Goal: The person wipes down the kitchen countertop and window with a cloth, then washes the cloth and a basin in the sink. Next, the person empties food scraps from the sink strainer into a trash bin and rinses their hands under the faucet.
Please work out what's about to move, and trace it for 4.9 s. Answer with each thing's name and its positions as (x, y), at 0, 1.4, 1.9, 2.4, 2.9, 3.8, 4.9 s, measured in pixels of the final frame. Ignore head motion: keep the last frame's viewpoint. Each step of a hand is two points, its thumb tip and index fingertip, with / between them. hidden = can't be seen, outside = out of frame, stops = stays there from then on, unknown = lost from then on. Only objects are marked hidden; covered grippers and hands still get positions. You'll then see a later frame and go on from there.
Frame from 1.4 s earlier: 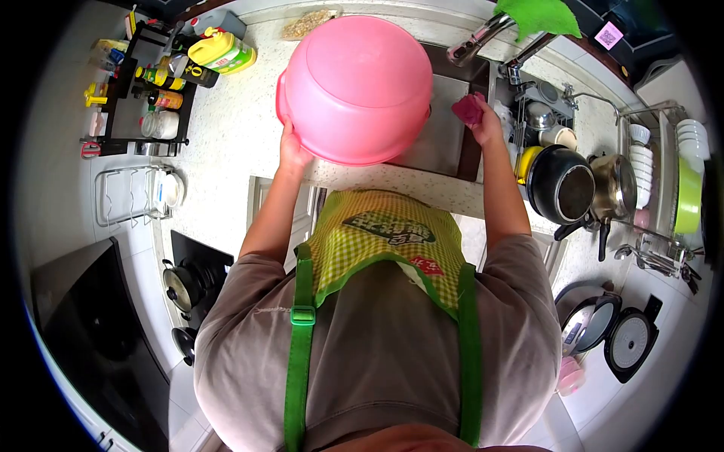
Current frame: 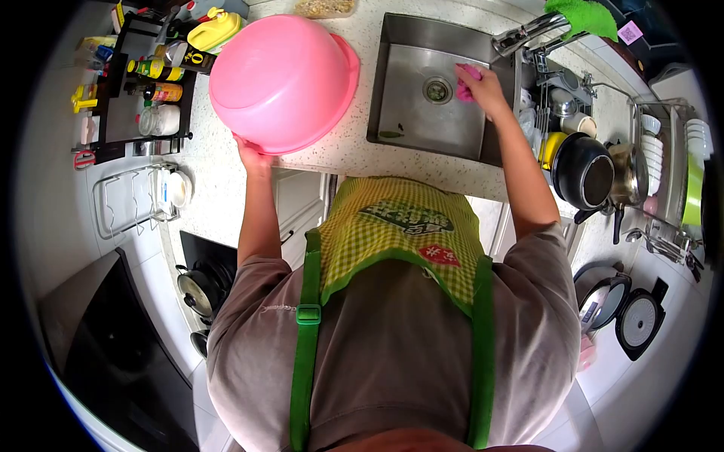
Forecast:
pink cleaning cloth: (466, 82) (581, 101) (479, 67) (478, 81) (457, 75) (483, 87) (456, 69)
left hand: (233, 134)/(246, 118) (401, 106)/(402, 99) (476, 56)/(476, 62) (474, 54)/(479, 62) (450, 49)/(443, 60) (495, 72)/(501, 76) (448, 52)/(465, 63)
right hand: (457, 70)/(456, 75) (592, 101)/(577, 87) (544, 75)/(551, 70) (485, 69)/(489, 55) (473, 69)/(473, 69) (488, 58)/(489, 66) (463, 66)/(463, 70)

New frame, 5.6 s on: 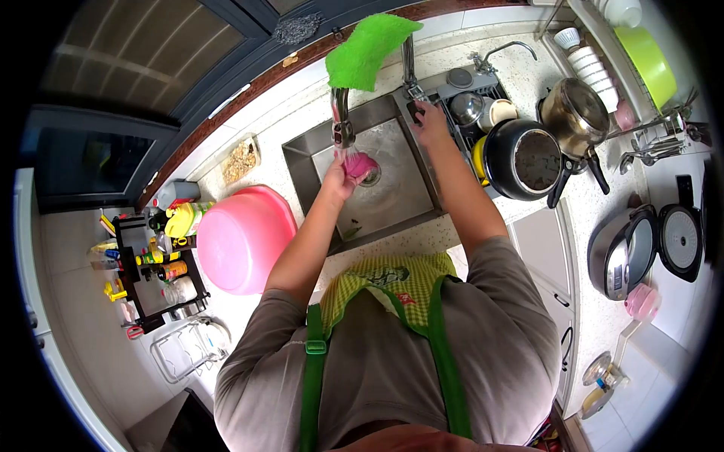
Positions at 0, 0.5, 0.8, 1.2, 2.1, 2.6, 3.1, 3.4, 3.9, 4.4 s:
pink cleaning cloth: (359, 166) (358, 183) (350, 197) (326, 178) (330, 188) (332, 194) (340, 199) (341, 201) (351, 195) (343, 193)
left hand: (347, 151)/(358, 152) (351, 164)/(360, 167) (343, 175)/(352, 182) (330, 174)/(339, 182) (327, 185)/(337, 192) (320, 187)/(329, 197) (326, 189)/(338, 189) (325, 194)/(337, 192) (344, 210)/(344, 198) (333, 201)/(325, 201)
right hand: (418, 101)/(429, 98) (368, 160)/(356, 165) (344, 184)/(329, 195) (337, 172)/(323, 180) (339, 186)/(332, 190) (336, 188)/(331, 198) (336, 210)/(335, 193) (346, 206)/(347, 196) (347, 204)/(345, 191) (349, 185)/(354, 183)

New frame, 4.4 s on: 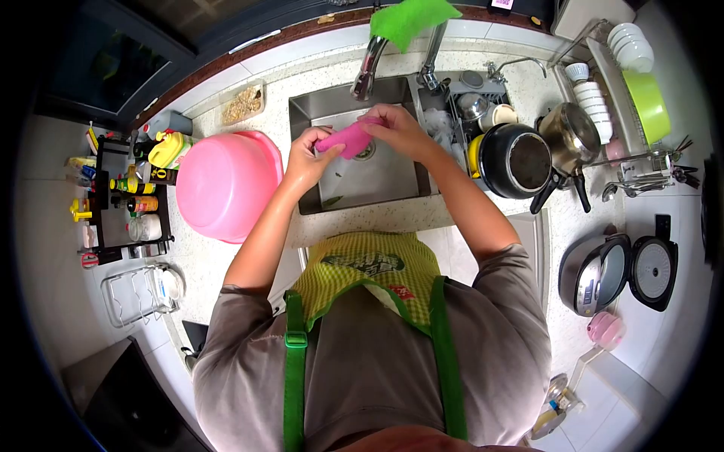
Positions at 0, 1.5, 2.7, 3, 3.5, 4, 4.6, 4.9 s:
pink cleaning cloth: (351, 138) outside outside stops
left hand: (340, 141)/(333, 141) (344, 155)/(341, 151) (321, 175)/(322, 174) (298, 172)/(299, 170) (286, 191)/(286, 188) (290, 191)/(291, 187) (305, 173)/(307, 170) (318, 165)/(320, 163)
right hand: (363, 127)/(367, 128) outside outside (425, 121)/(423, 123) (332, 208)/(332, 206) (362, 159)/(358, 154) (363, 167)/(362, 161) (369, 147)/(370, 140)

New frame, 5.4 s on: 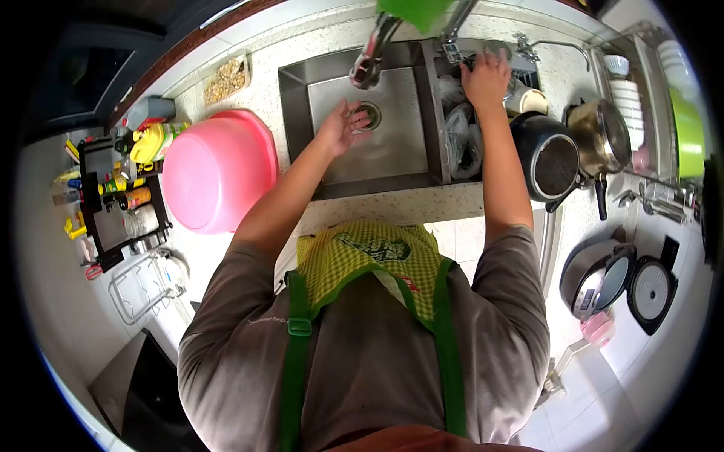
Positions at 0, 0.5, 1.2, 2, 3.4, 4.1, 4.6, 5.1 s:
metal sink strainer: (369, 115) (369, 115) (369, 115) (369, 115) (361, 103) (365, 128) (363, 139) (308, 143)
chrome faucet handle: (451, 52) (453, 59) (448, 62) (442, 65) hidden hidden hidden hidden
left hand: (343, 98)/(360, 105) (344, 74)/(365, 75) (318, 120)/(331, 124) (346, 102)/(359, 103) (314, 169)/(315, 161) (289, 240)/(286, 228) (296, 294)/(295, 284) (323, 323)/(324, 318)
right hand: (467, 63)/(479, 54) (446, 81)/(454, 67) (353, 107)/(349, 117) (444, 63)/(459, 62) (363, 99)/(368, 93) (367, 122)/(372, 119) (362, 131)/(367, 129) (300, 129)/(304, 126)

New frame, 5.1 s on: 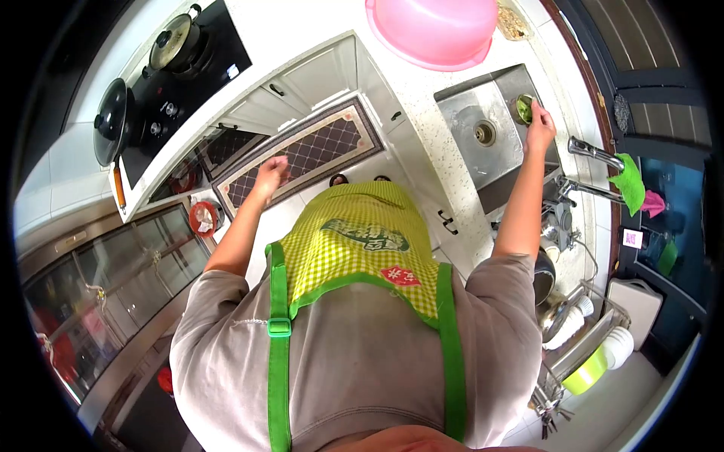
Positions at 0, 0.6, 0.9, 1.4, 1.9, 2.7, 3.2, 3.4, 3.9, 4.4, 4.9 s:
metal sink strainer: (525, 110) (517, 107) (494, 150) (514, 90) (500, 152) (326, 135) (167, 284) (153, 287) (146, 263) (193, 227) (197, 224)
left hand: (285, 160)/(287, 158) (275, 191)/(273, 192) (281, 191)/(279, 191) (289, 186)/(286, 186) (292, 192)/(289, 191) (258, 243)/(258, 238) (185, 289)/(165, 285) (162, 283)/(152, 284) (153, 261)/(150, 267) (203, 248)/(201, 252) (199, 244)/(199, 245)
right hand: (534, 103)/(532, 105) (529, 101)/(523, 105) (499, 139)/(502, 143) (523, 86)/(519, 86) (502, 143)/(503, 145) (331, 119)/(330, 120) (163, 275)/(164, 273) (151, 282)/(148, 277) (151, 267)/(145, 256) (198, 227)/(188, 224) (203, 224)/(194, 220)

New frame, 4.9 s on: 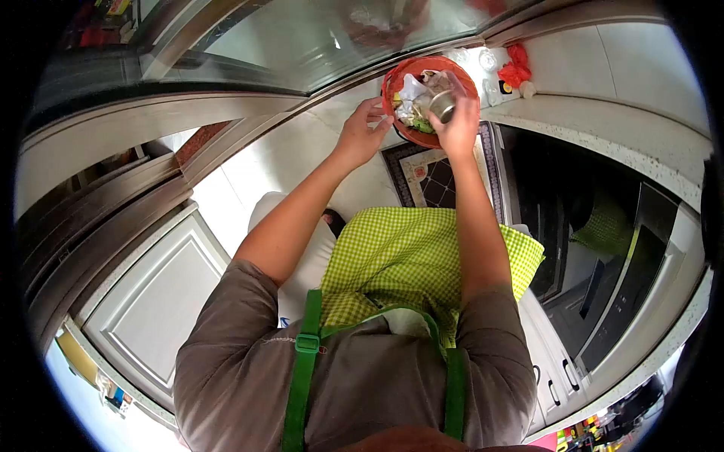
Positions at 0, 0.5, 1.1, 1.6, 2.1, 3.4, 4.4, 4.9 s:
metal sink strainer: (441, 106) (438, 115) (459, 96) hidden hidden outside (447, 447) (447, 447)
left hand: (392, 120)/(381, 100) (386, 117)/(378, 96) (384, 116)/(377, 95) (497, 448)/(530, 387) unknown
right hand: (432, 118)/(454, 99) (435, 126)/(453, 101) (446, 104)/(471, 87) unknown

